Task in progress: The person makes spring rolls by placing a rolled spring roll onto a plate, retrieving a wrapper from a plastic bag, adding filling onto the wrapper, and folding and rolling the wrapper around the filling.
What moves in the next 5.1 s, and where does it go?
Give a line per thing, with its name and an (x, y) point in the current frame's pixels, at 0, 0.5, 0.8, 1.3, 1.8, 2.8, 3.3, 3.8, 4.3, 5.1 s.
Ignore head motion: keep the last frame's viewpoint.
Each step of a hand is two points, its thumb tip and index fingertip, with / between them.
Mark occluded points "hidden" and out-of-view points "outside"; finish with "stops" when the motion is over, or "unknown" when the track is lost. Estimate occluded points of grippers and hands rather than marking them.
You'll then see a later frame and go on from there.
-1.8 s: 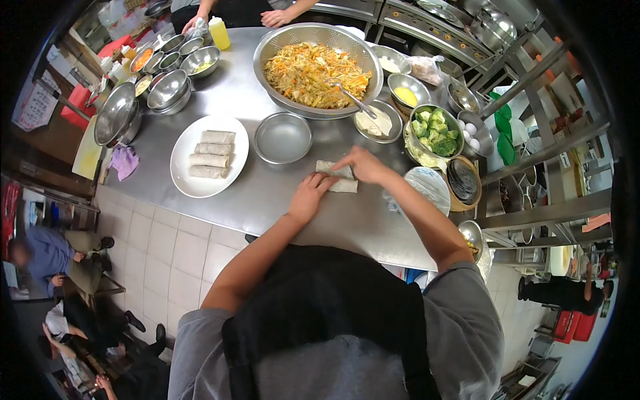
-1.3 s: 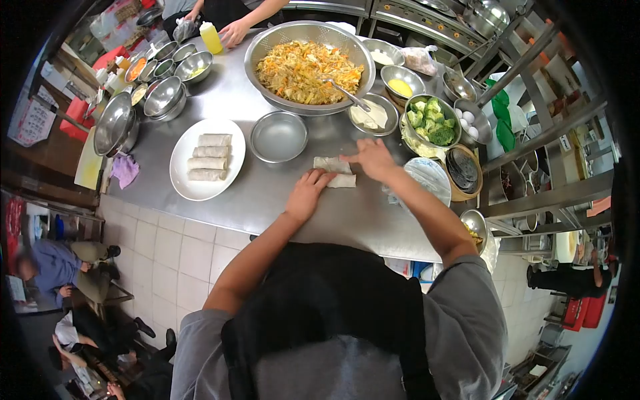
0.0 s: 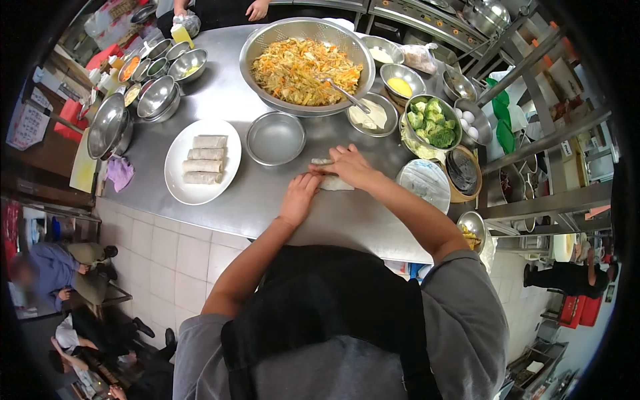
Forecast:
spring roll: (334, 183) (335, 181) (330, 179) (332, 175) (335, 168) (336, 165) (336, 163) (337, 160) (339, 182) (332, 176)
left hand: (317, 191)/(322, 180) (317, 189)/(320, 177) (318, 185)/(321, 174) (323, 183)/(329, 169) (326, 175)/(332, 158) (328, 174)/(332, 157) (323, 173)/(332, 153) (323, 167)/(330, 151) (323, 188)/(329, 174) (319, 185)/(320, 167)
right hand: (330, 168)/(316, 173) (356, 170)/(341, 163) (340, 190)/(336, 175) (341, 184)/(337, 169) (342, 177)/(339, 162) (341, 174)/(340, 161) (341, 175)/(339, 155) (342, 170)/(342, 149) (345, 191)/(344, 173) (346, 183)/(345, 167)

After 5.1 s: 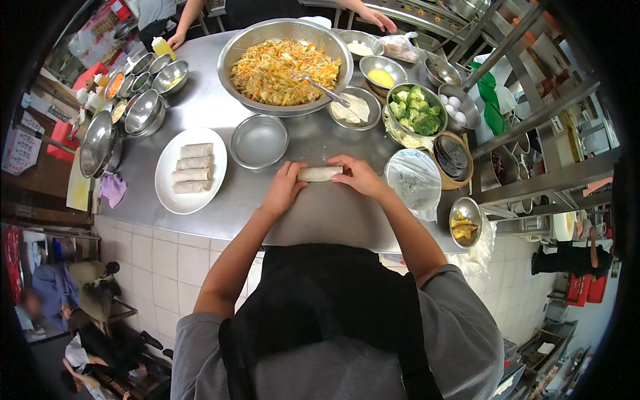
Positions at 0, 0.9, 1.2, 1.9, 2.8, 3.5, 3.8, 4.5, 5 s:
spring roll: (319, 174) (331, 170) (325, 170) stops
thin round spring roll wrapper: hidden hidden hidden hidden hidden hidden hidden (514, 252) (370, 256)
clear plastic bag of wrappers: (476, 253) (476, 253) (476, 253) (473, 240) (483, 252) (479, 246) (478, 244) (478, 252) (478, 252)
left hand: (306, 184)/(305, 165) (319, 174)/(326, 154) (325, 209)/(338, 192) (381, 244)/(392, 232) (350, 245)/(364, 233) (358, 252)/(373, 241) (372, 258)/(387, 248) (372, 252)/(384, 242) (336, 268)/(331, 235)
right hand: (333, 179)/(331, 163) (390, 244)/(391, 236) (445, 282)/(445, 277) (471, 246)/(481, 248) (507, 246)/(507, 243) (473, 237)/(483, 238) (486, 230)/(488, 232) (532, 239)/(533, 237) (391, 241)/(389, 237)

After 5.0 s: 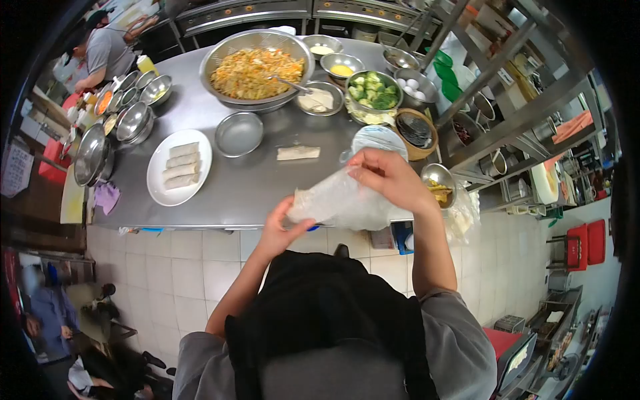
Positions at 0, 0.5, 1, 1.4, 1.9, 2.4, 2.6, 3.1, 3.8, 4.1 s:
spring roll: (298, 153) (299, 151) (299, 153) (331, 128) (329, 137) (294, 177) (296, 179) (308, 174) stops
thin round spring roll wrapper: (340, 202) (274, 186) (273, 185) (284, 161) (304, 168) (296, 172) (296, 172) (308, 166) stops
left hand: (314, 225)/(306, 197) (248, 192)/(240, 186) (251, 197)/(245, 191) (283, 149)/(281, 137) (275, 175)/(265, 155) (262, 190)/(261, 178) (266, 186)/(261, 175) (292, 182)/(295, 163) (293, 185)/(301, 173) (293, 185)/(300, 174)
right hand: (352, 175)/(351, 175) (301, 154)/(298, 138) (302, 162)/(300, 146) (336, 141)/(340, 126) (337, 149)/(337, 133) (303, 184)/(297, 172) (304, 188)/(298, 175) (321, 174)/(325, 164) (329, 178)/(341, 168) (331, 183)/(341, 166)

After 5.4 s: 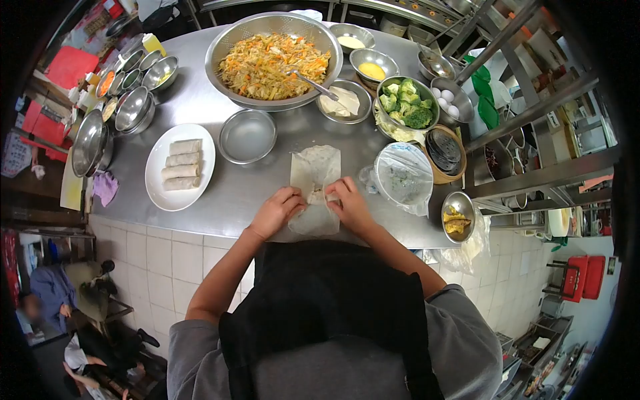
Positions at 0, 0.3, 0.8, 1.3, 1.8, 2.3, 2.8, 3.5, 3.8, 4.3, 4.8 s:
thin round spring roll wrapper: (315, 187) (315, 188) (316, 188) (316, 185) (316, 176) (317, 175) (317, 173) stops
left hand: (299, 209)/(303, 201) (286, 215)/(303, 203) (288, 221)/(305, 203) (293, 214)/(305, 201) (297, 197)/(297, 189) (293, 187)/(300, 179) (305, 197)/(316, 185) (320, 204)/(325, 182) stops
right hand: (328, 203)/(328, 193) (331, 207)/(330, 201) (342, 222)/(327, 199) (337, 221)/(326, 198) (334, 198)/(334, 193) (332, 188)/(336, 186) (330, 188)/(336, 178) (333, 177)/(329, 174) (325, 178)/(322, 176) (324, 177)/(314, 170) (333, 186)/(328, 180)

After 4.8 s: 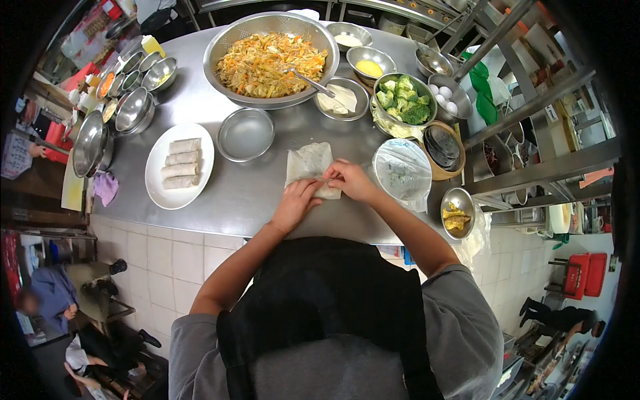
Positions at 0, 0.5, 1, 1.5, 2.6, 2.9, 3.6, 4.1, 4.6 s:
spring roll: (322, 192) (317, 192) (314, 190) (315, 189) (313, 182) (315, 181) (312, 178) (305, 190) (310, 190)
thin round spring roll wrapper: (310, 168) (312, 166) (311, 165) (312, 166) (314, 164) (311, 165) (311, 165) (299, 178) (305, 181)
left hand: (320, 203)/(321, 183) (312, 202)/(318, 180) (313, 205)/(312, 182) (307, 202)/(306, 182) (306, 189)/(307, 172) (305, 193)/(309, 172) (303, 189)/(302, 167) (296, 200)/(293, 183) (292, 201)/(292, 183)
right hand: (331, 183)/(326, 177) (320, 205)/(319, 184) (318, 201)/(316, 182) (317, 200)/(319, 181) (321, 194)/(315, 176) (320, 192)/(317, 173) (321, 189)/(318, 169) (309, 182)/(304, 172) (257, 137)/(248, 143)

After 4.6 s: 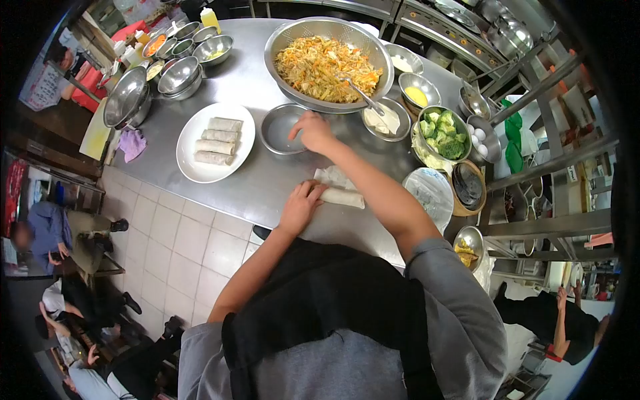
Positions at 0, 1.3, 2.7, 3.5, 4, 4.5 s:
left hand: (320, 203)/(325, 186) (320, 204)/(326, 186) (333, 208)/(338, 193) (331, 206)/(338, 190) (330, 199)/(339, 184) (331, 190)/(331, 180)
right hand: (300, 134)/(290, 138) (319, 137)/(306, 141) (348, 150)/(328, 150) (372, 183)/(349, 178) (346, 207)/(345, 188) (348, 201)/(345, 178)

